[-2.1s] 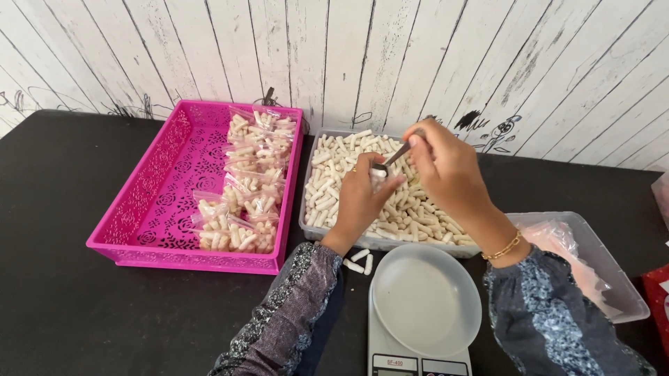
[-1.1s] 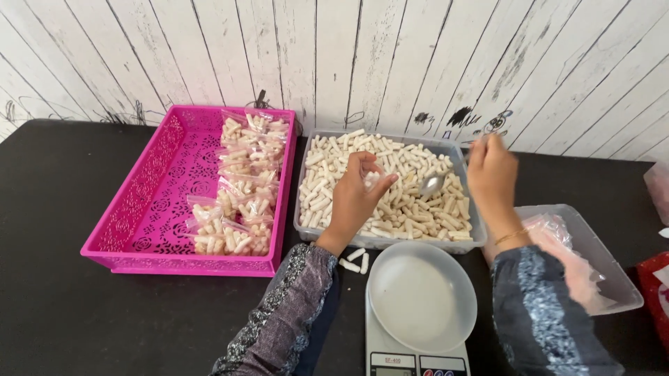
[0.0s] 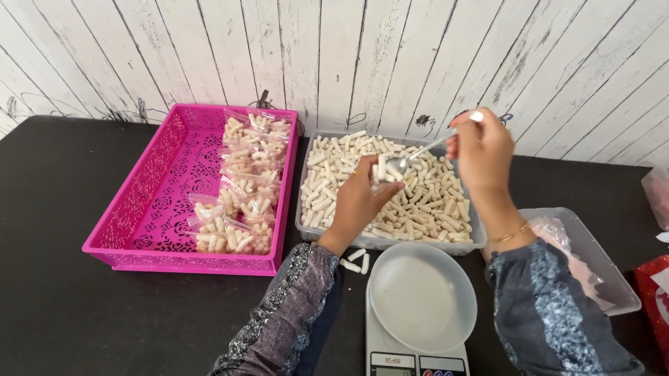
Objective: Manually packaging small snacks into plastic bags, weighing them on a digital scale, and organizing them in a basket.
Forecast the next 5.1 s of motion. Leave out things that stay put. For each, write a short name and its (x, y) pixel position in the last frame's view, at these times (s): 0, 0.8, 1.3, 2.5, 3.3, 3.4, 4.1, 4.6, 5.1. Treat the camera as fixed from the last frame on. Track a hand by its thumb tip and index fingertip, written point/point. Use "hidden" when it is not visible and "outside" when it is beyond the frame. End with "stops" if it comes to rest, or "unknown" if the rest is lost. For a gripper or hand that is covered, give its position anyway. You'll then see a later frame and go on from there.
metal spoon: (431, 145) (423, 147) (419, 156) (405, 166) (436, 218) (433, 219) hidden hidden hidden
small clear zip bag of snacks: (382, 176) (380, 179) (377, 182) (378, 187) (388, 182) (390, 180) (415, 273) (405, 280) (411, 296)
left hand: (403, 188)/(379, 166) (404, 186)/(378, 161) (404, 187)/(382, 168) (408, 191)/(386, 168) (395, 178)/(385, 149) (401, 180)/(388, 152) (434, 272)/(417, 247) (418, 261)/(414, 252) (417, 259)/(408, 247)
right hand: (461, 124)/(453, 125) (451, 139)/(440, 138) (449, 140)/(440, 143) (429, 152)/(419, 157) (458, 228)/(457, 225) (460, 230)/(459, 232) (430, 253)/(432, 240) (439, 203)/(449, 195) (428, 277)/(426, 275)

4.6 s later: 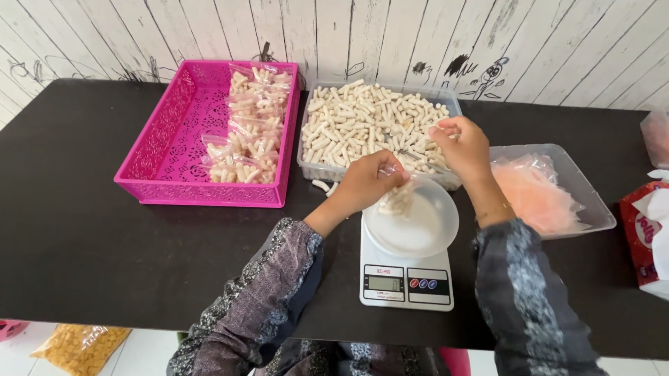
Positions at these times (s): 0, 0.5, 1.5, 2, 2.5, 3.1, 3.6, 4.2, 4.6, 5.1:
small clear zip bag of snacks: (395, 196) (402, 214) (400, 219) (398, 149) (391, 145) (372, 123) (374, 125) (368, 127) (370, 128) (397, 197)
left hand: (406, 178)/(403, 173) (404, 173)/(397, 167) (382, 165)/(384, 157) (423, 167)/(396, 132) (411, 159)/(395, 138) (392, 124)/(380, 112) (391, 132)/(378, 114) (388, 136)/(375, 119) (392, 135)/(378, 118) (389, 147)/(382, 93)
right hand: (428, 132)/(438, 127) (417, 196)/(415, 196) (410, 193)/(405, 193) (421, 142)/(415, 131) (406, 147)/(393, 141) (411, 137)/(413, 132) (409, 108)/(412, 108) (370, 122)/(370, 114) (376, 117)/(377, 115) (411, 180)/(411, 181)

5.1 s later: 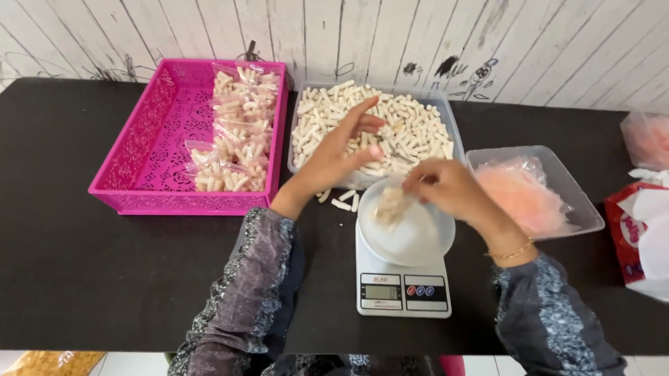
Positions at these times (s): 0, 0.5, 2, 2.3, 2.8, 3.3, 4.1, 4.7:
small clear zip bag of snacks: (392, 205) (392, 225) (408, 161) (409, 141) (397, 136) (397, 141) (407, 144) (396, 153)
left hand: (386, 156)/(377, 99) (384, 136)/(383, 103) (417, 156)/(427, 150) (407, 125)/(426, 128) (402, 139)/(410, 131) (404, 144)/(413, 130) (407, 136)/(410, 132) (401, 135)/(410, 136)
right hand: (407, 188)/(406, 188) (412, 196)/(413, 195) (417, 151)/(409, 152) (421, 153)/(422, 133) (405, 150)/(408, 142) (414, 148)/(421, 141) (417, 146)/(422, 147) (413, 148)/(418, 149)

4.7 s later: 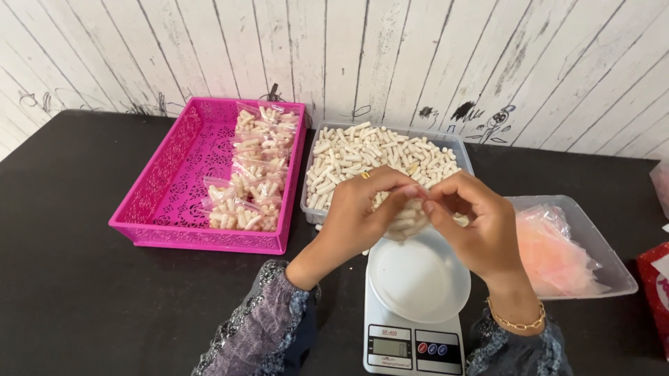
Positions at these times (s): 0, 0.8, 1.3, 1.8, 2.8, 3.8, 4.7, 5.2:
small clear zip bag of snacks: (405, 215) (252, 126) (226, 120) (224, 137) (240, 136) (248, 127) stops
small clear zip bag: hidden hidden hidden hidden hidden hidden (520, 175) (402, 174)
left hand: (412, 191)/(421, 192) (184, 154)/(195, 157) (193, 163)/(191, 159) (190, 161)/(186, 157) (196, 167)/(188, 157) (259, 160)/(257, 142) (389, 152)/(397, 140) (408, 157)/(416, 130)
right hand: (424, 201)/(429, 203) (265, 109)/(266, 103) (236, 115)/(232, 113) (239, 119)/(229, 110) (236, 145)/(237, 131) (491, 192)/(486, 188) (538, 181)/(534, 180) (401, 176)/(414, 156)

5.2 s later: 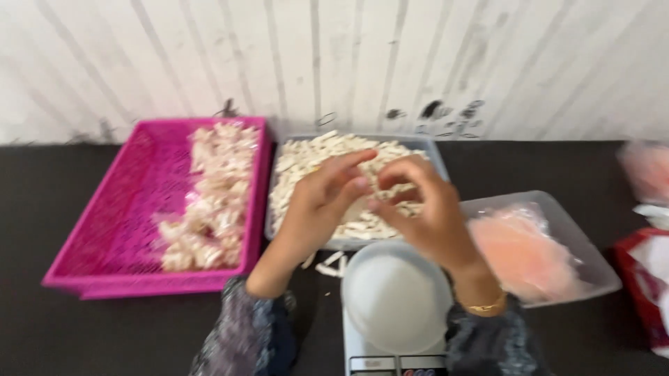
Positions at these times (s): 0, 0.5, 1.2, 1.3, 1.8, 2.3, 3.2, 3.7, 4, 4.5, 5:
metal spoon: hidden hidden hidden hidden (399, 211) (422, 195) (406, 202) (406, 185) (402, 173) (387, 147) (376, 147)
small clear zip bag: (366, 201) (360, 208) (365, 205) (359, 193) (326, 193) (327, 225) (322, 244) (319, 241) (330, 232) (339, 197) (338, 185)
left hand: (370, 183)/(376, 151) (372, 214)/(373, 178) (376, 189)/(375, 195) (362, 180)/(369, 189) (326, 174)/(325, 190) (340, 208)/(327, 200) (328, 226)/(322, 219) (318, 221)/(330, 235) (326, 215)/(335, 227) (363, 209)/(336, 172) (361, 194)/(340, 170)
right hand: (365, 202)/(378, 178) (374, 187)/(374, 187) (379, 190)/(381, 197) (383, 193)/(385, 195) (419, 228)/(430, 228) (455, 189)/(451, 191) (441, 194)/(429, 199) (456, 179)/(442, 185) (459, 160)/(445, 169) (420, 128)/(407, 136) (409, 123)/(395, 133)

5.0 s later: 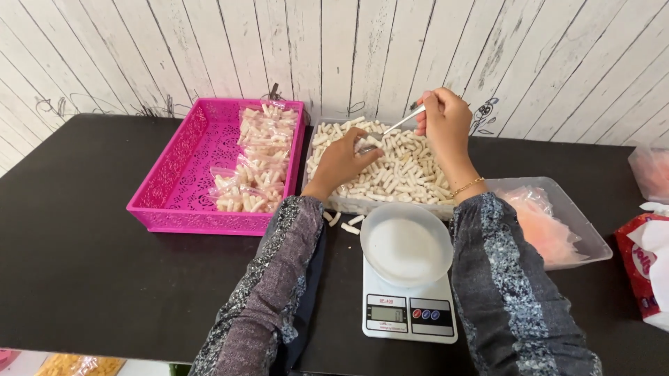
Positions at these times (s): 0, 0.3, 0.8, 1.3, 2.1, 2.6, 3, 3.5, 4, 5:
metal spoon: (399, 122) (391, 123) (442, 140) (424, 168) (409, 122) (394, 124) (387, 133) (399, 120) (404, 123) (409, 130)
left hand: (385, 157)/(368, 140) (395, 169)/(377, 126) (381, 158)/(358, 128) (384, 164)/(362, 128) (384, 166)/(361, 131) (387, 163)/(362, 127) (390, 162)/(367, 127) (385, 166)/(363, 131) stops
right hand: (429, 97)/(417, 105) (409, 100)/(399, 107) (470, 118)/(469, 131) (444, 159)/(439, 160) (435, 103)/(427, 108) (417, 105)/(410, 108) (404, 114)/(398, 120) (424, 101)/(417, 105) (442, 102)/(434, 107) (445, 118)/(439, 119)

